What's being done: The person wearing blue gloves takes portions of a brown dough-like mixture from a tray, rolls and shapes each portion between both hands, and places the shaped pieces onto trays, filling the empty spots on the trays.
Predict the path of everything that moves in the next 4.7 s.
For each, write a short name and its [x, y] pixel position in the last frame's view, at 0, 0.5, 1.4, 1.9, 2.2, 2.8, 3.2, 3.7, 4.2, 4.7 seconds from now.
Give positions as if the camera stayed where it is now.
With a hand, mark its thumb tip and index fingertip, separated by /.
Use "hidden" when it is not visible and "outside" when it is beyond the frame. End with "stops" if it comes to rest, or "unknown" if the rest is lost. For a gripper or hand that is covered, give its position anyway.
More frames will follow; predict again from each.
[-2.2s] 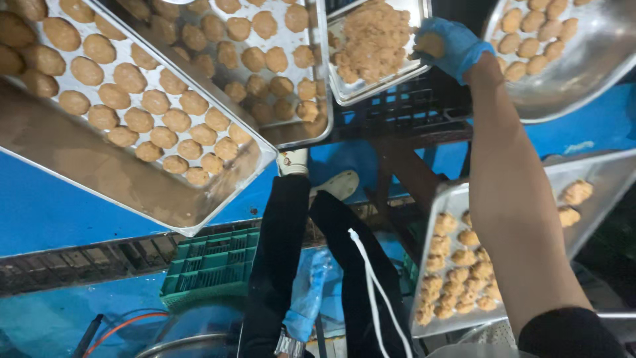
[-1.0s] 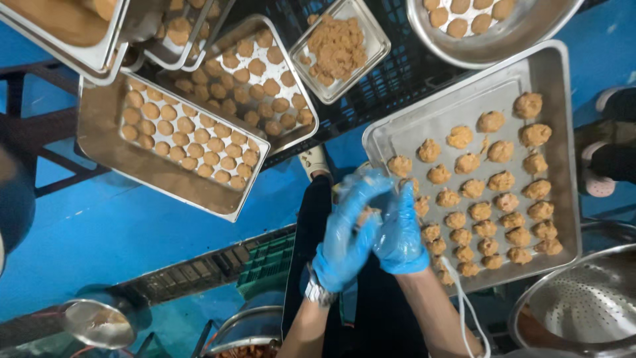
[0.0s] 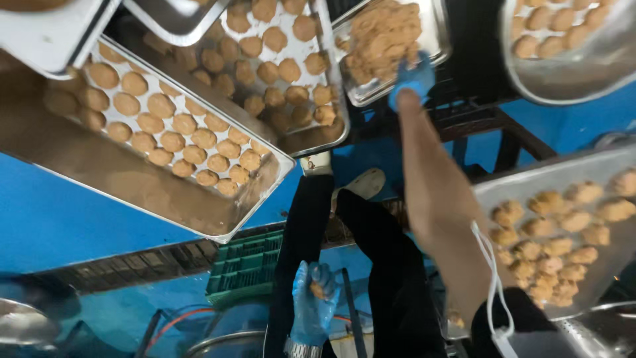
brown dough ball: [317, 289] [312, 275] [396, 316] [471, 353] [501, 341] [623, 344] [470, 205] [456, 196] [472, 308] [499, 352]
left hand: [301, 262]/[315, 274] [297, 252]/[311, 262] [466, 318]/[463, 292] [436, 311]/[486, 328] outside outside/[451, 336] [432, 349]/[429, 297] [427, 354]/[421, 293] [433, 248]/[454, 246] [468, 339]/[497, 302]
right hand: [403, 44]/[422, 35] [421, 39]/[427, 33] [514, 318]/[465, 276] outside [495, 306]/[466, 283] [582, 339]/outside [466, 232]/[501, 202] [455, 206]/[449, 189] outside/[543, 356] [515, 332]/[490, 296]

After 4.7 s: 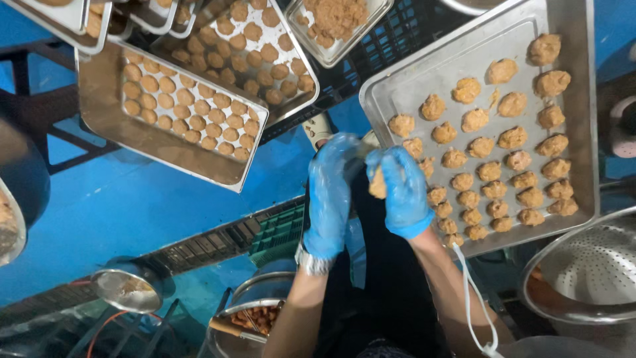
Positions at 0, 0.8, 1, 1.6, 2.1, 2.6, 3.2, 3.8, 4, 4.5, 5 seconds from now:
brown dough ball: [378, 184] [347, 184] [381, 193] [356, 200] [344, 193] [379, 189] [363, 204] [386, 188] [435, 155] [382, 101] [381, 103]
left hand: [319, 154]/[355, 138] [334, 159]/[354, 154] [340, 189]/[373, 172] [337, 176]/[358, 164] [306, 175]/[341, 172] [327, 199]/[338, 167] [339, 208]/[352, 198] [393, 218]/[378, 185] [374, 208]/[360, 177] [347, 201]/[337, 175] [346, 198]/[336, 171]
right hand: [382, 163]/[374, 149] [385, 193]/[389, 178] [411, 169]/[375, 161] [414, 169]/[377, 147] [358, 247]/[358, 205] [393, 170]/[369, 172] [358, 183]/[352, 177] [404, 162]/[375, 161] [447, 141]/[434, 146] [410, 109]/[420, 85] [385, 110]/[375, 90]

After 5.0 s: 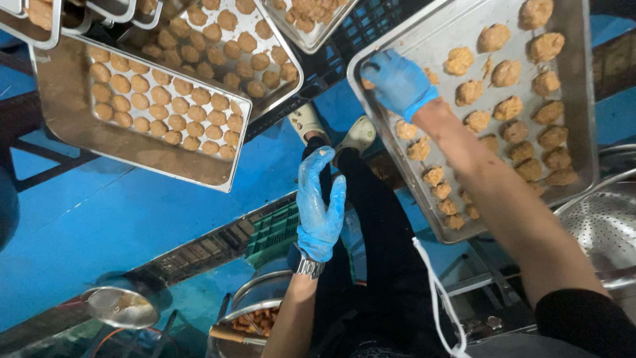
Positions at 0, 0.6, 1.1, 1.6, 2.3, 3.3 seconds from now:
left hand: [342, 180]/[329, 152] [343, 149]/[332, 127] [323, 154]/[312, 134] [290, 150]/[284, 132] [283, 141]/[278, 123] [291, 133]/[287, 115]
right hand: [374, 87]/[362, 66] [375, 76]/[375, 69] [384, 75]/[385, 68] [401, 66]/[401, 55] [390, 85]/[399, 61] [377, 84]/[380, 74]

